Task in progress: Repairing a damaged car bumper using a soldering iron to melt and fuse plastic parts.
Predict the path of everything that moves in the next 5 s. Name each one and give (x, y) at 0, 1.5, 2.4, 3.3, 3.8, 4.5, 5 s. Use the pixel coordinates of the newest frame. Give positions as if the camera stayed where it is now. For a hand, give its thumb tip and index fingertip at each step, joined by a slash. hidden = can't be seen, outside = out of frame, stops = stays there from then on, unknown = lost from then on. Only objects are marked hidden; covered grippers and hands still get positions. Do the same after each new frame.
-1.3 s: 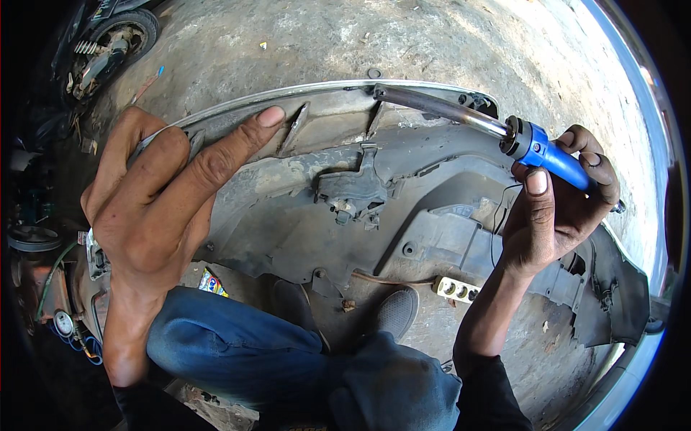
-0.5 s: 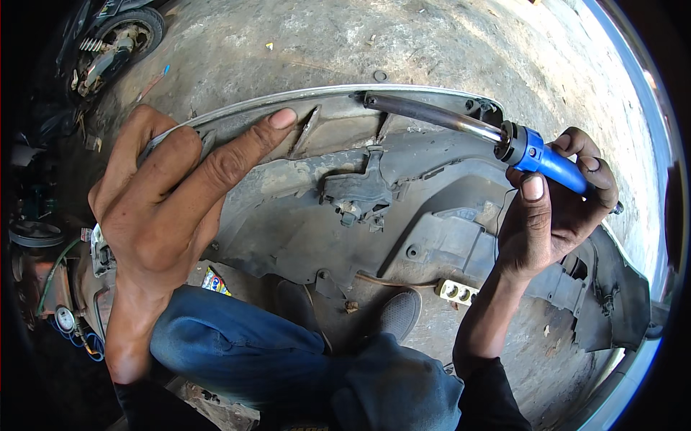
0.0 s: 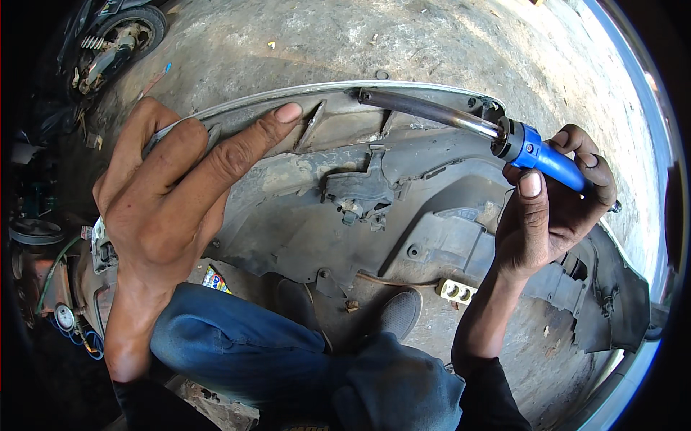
right hand: (521, 175)/(587, 157) (521, 168)/(581, 149) (520, 170)/(582, 150) (528, 168)/(583, 148) (527, 167)/(581, 147) (533, 167)/(585, 147) (525, 167)/(580, 148)

